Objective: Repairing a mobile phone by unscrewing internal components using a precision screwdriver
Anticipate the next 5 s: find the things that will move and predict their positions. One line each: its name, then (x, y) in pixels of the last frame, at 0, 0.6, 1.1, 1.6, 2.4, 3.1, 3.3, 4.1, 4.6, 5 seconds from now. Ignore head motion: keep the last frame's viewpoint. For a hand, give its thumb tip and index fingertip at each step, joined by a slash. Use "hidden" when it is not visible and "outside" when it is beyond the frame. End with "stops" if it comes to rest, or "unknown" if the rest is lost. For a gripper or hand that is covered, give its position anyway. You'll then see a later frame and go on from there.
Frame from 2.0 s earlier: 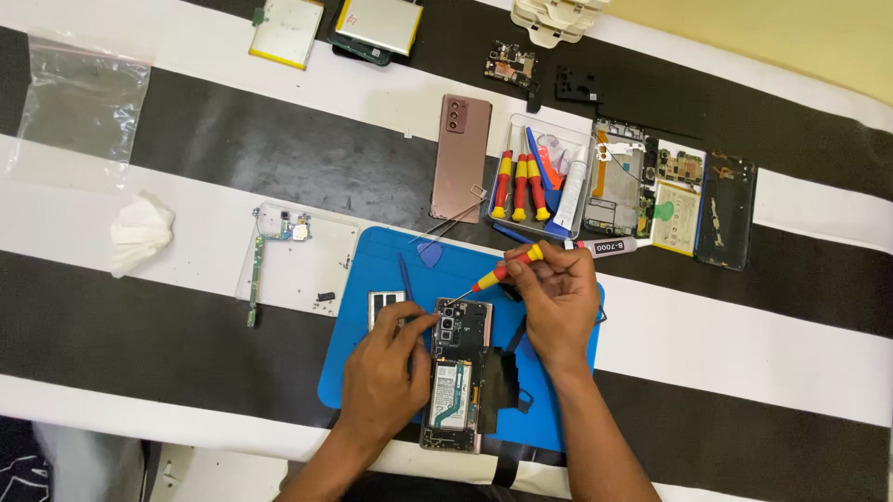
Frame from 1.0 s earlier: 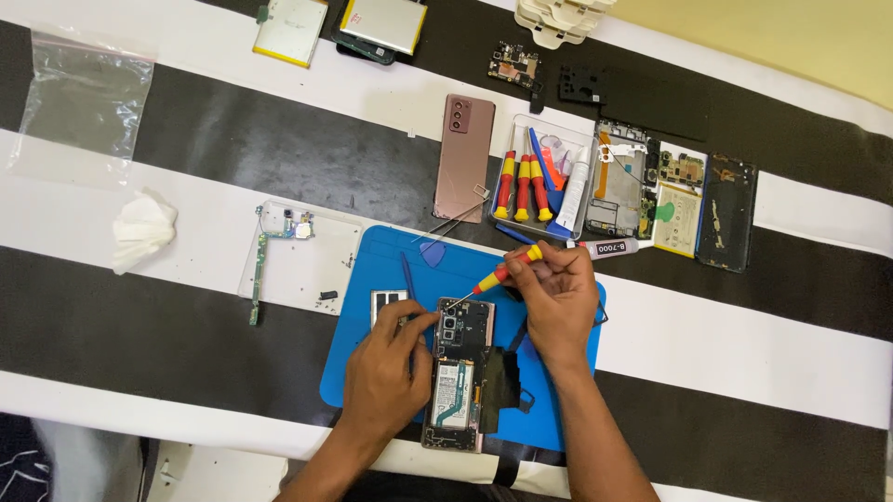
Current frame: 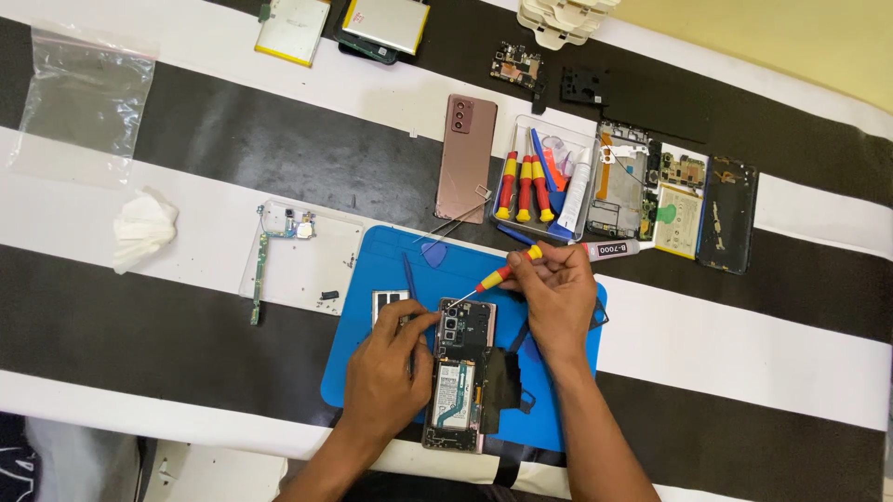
left hand: (420, 340)/(436, 315) (420, 339)/(436, 314) (419, 338)/(435, 313) (419, 330)/(433, 303) (441, 307)/(445, 308) (442, 307)/(441, 310) (440, 305)/(439, 310) (440, 307)/(441, 298) stops
right hand: (515, 257)/(536, 251) (511, 258)/(534, 254) (512, 256)/(531, 252) (512, 256)/(532, 253) (514, 249)/(535, 247) (518, 253)/(537, 247) (517, 254)/(538, 248) (519, 267)/(553, 267) stops

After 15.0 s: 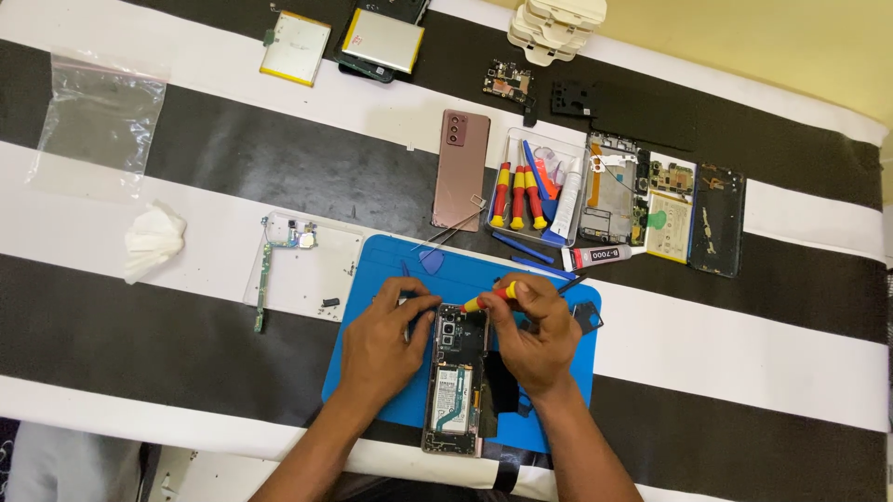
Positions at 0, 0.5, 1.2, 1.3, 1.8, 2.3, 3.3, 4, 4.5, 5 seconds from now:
red and yellow precision screwdriver: (488, 298) (494, 291) (497, 286) (499, 286) (498, 288) (498, 288) (460, 315) (459, 307) (458, 313) (464, 303)
left hand: (429, 312)/(438, 306) (428, 311)/(439, 305) (416, 322)/(445, 320) (411, 322)/(444, 315) (410, 321)/(445, 310) (409, 318)/(445, 312) (406, 307)/(437, 303) stops
right hand: (489, 292)/(517, 287) (498, 282)/(525, 280) (518, 267)/(542, 265) (519, 269)/(546, 266) (512, 276)/(538, 273) (510, 278)/(535, 277) (460, 320)/(455, 316) (451, 318)/(456, 310) (453, 316)/(447, 316) (454, 319)/(466, 305)

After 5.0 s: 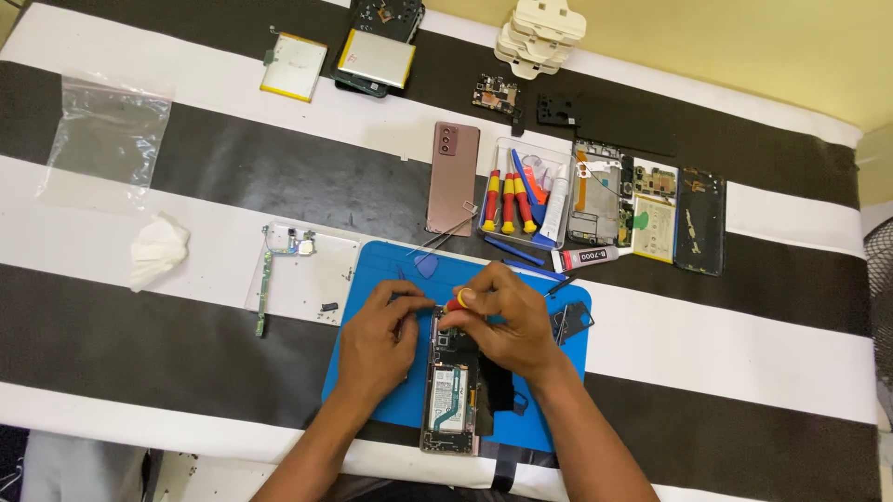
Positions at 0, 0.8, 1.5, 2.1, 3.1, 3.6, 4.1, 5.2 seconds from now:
left hand: (407, 307)/(433, 305) (407, 308)/(429, 308) (407, 307)/(432, 307) (409, 307)/(434, 308) (407, 313)/(432, 304) (444, 373)/(446, 337) (448, 374)/(446, 337) (441, 315)/(428, 316)
right hand: (448, 317)/(459, 303) (445, 310)/(445, 309) (456, 305)/(459, 311) (456, 308)/(454, 304) (450, 305)/(453, 302) (464, 304)/(467, 291) (457, 302)/(464, 280) (465, 298)/(471, 285)

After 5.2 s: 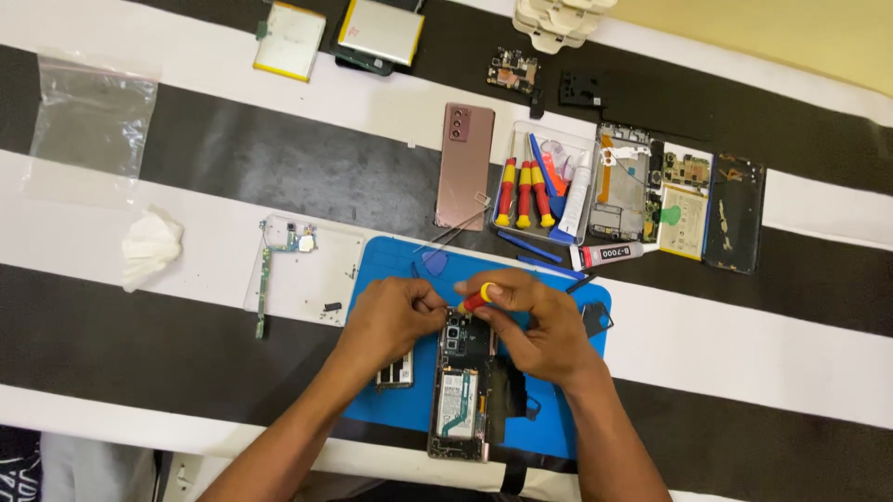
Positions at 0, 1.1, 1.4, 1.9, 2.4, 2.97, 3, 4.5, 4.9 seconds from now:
red and yellow precision screwdriver: (476, 298) (468, 309) (465, 314) (462, 311) (466, 307) (461, 313) (460, 314) (472, 314) (467, 310)
right hand: (477, 306)/(484, 295) (463, 311)/(467, 314) (458, 336)/(471, 326) (454, 332)/(461, 317) (460, 324)/(465, 310) (457, 317)/(464, 320) (458, 311)/(464, 323) (466, 312)/(473, 319) (458, 334)/(470, 314)

